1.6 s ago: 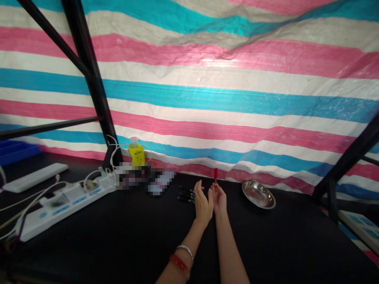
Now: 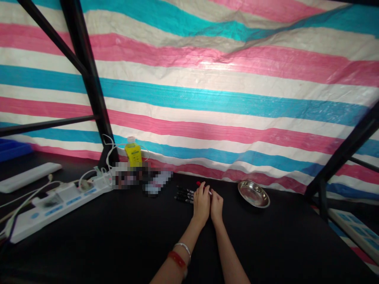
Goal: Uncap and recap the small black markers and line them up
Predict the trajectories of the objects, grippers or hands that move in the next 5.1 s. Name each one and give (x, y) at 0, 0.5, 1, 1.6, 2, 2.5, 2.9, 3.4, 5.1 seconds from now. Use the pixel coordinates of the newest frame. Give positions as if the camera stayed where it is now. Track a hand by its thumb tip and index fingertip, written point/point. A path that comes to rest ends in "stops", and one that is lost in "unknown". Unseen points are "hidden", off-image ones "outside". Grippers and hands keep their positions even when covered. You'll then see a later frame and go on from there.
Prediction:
small red marker: (204, 189) (198, 183) (186, 182) (186, 185) stops
red marker cap: hidden hidden hidden hidden (210, 191) hidden hidden hidden (218, 198)
left hand: (207, 194)/(210, 186) (202, 188)/(204, 183) (195, 188)/(193, 184) (211, 194)/(215, 185) (209, 193)/(210, 187) (212, 194)/(213, 191) (212, 194)/(214, 194) (211, 194)/(213, 195) (203, 194)/(206, 191)
right hand: (211, 190)/(207, 195) (213, 187)/(215, 196) (212, 187)/(213, 197) (214, 186)/(215, 196) (213, 188)/(210, 195) (211, 189)/(210, 197) (215, 190)/(213, 197) (217, 191)/(215, 193) (199, 195)/(196, 197)

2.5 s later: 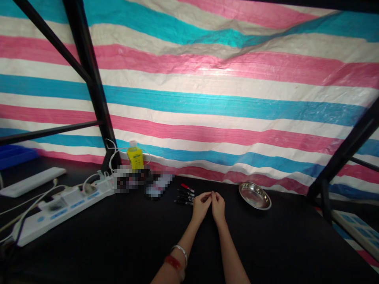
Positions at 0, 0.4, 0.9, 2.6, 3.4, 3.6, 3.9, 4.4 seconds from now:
small black marker: (186, 192) (186, 192) (186, 192) (186, 192) (196, 195) (199, 195) (198, 189) (210, 187)
left hand: (212, 197)/(214, 193) (212, 197)/(214, 197) (211, 196)/(213, 198) (204, 196)/(206, 193) (198, 194)/(198, 190) (196, 194)/(192, 188) (197, 194)/(189, 188) (202, 194)/(194, 184)
right hand: (212, 191)/(210, 199) (215, 193)/(213, 200) (217, 193)/(216, 196) (200, 198)/(197, 200) (197, 202)/(195, 208) (197, 200)/(196, 201) (205, 192)/(204, 192) (213, 191)/(212, 192)

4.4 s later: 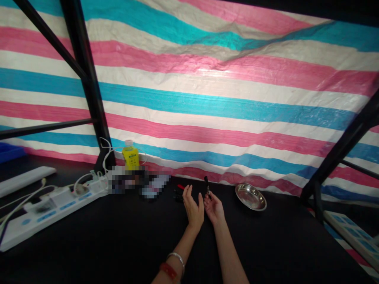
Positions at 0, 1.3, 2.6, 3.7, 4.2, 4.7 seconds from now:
small black marker: (207, 188) (203, 197) (203, 193) (188, 189) (184, 191) (184, 191)
left hand: (199, 195)/(191, 185) (201, 197)/(202, 188) (203, 197)/(201, 187) (190, 193)/(185, 186) (206, 204)/(210, 196) (205, 206)/(208, 206)
right hand: (209, 192)/(209, 193) (204, 195)/(204, 193) (227, 195)/(223, 194) (223, 195)/(220, 194) (211, 196)/(207, 197) (217, 194)/(212, 194)

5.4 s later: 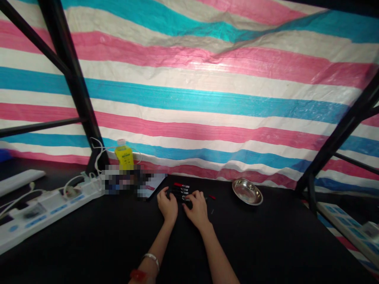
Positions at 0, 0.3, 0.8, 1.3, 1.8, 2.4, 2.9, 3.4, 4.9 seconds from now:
small black marker: (180, 192) (180, 192) (185, 193) (188, 193) (193, 195) (185, 189) stops
left hand: (169, 194)/(168, 187) (170, 193)/(167, 188) (185, 193)/(182, 185) (187, 194)/(183, 181) (189, 197)/(195, 191) (181, 190)/(187, 182) (182, 192)/(187, 184) (180, 187)/(180, 181) (193, 190)/(187, 180)
right hand: (186, 204)/(185, 199) (188, 203)/(187, 202) (190, 194)/(189, 196) (192, 192)/(192, 195) (193, 193)/(194, 194) (206, 188)/(204, 189) (217, 193)/(213, 191) (212, 193)/(209, 191) (203, 195)/(200, 190)

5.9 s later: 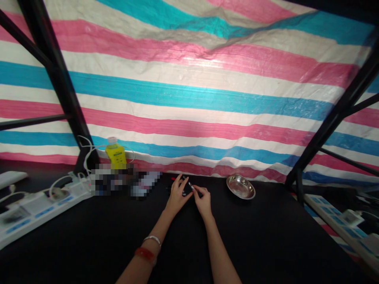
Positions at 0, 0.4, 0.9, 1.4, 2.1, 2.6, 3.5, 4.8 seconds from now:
small black marker: (189, 184) (188, 184) (183, 184) (179, 185) stops
left hand: (191, 191)/(189, 178) (190, 190)/(187, 177) (189, 188)/(184, 177) (177, 185)/(174, 178) (173, 182)/(169, 177) (174, 184)/(171, 178) (174, 184)/(170, 178) (174, 186)/(177, 183)
right hand: (194, 189)/(193, 186) (193, 189)/(193, 186) (195, 188)/(194, 186) (197, 190)/(196, 189) (197, 191)/(195, 190) (192, 194)/(192, 191) (192, 196)/(191, 196) (173, 212)/(185, 191)

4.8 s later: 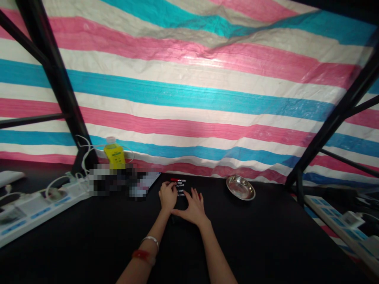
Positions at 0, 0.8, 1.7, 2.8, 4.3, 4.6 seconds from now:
small black marker: (179, 191) (179, 191) hidden (188, 189) (177, 191) (178, 189)
left hand: (173, 186)/(176, 184) (170, 190)/(176, 185) (186, 190)/(184, 187) (190, 192)/(188, 180) (181, 190)/(166, 182) (179, 190)/(170, 183)
right hand: (172, 213)/(184, 192) (188, 204)/(187, 193) (194, 199)/(189, 193) (197, 190)/(193, 187) (192, 201)/(193, 192) (192, 200)/(193, 192)

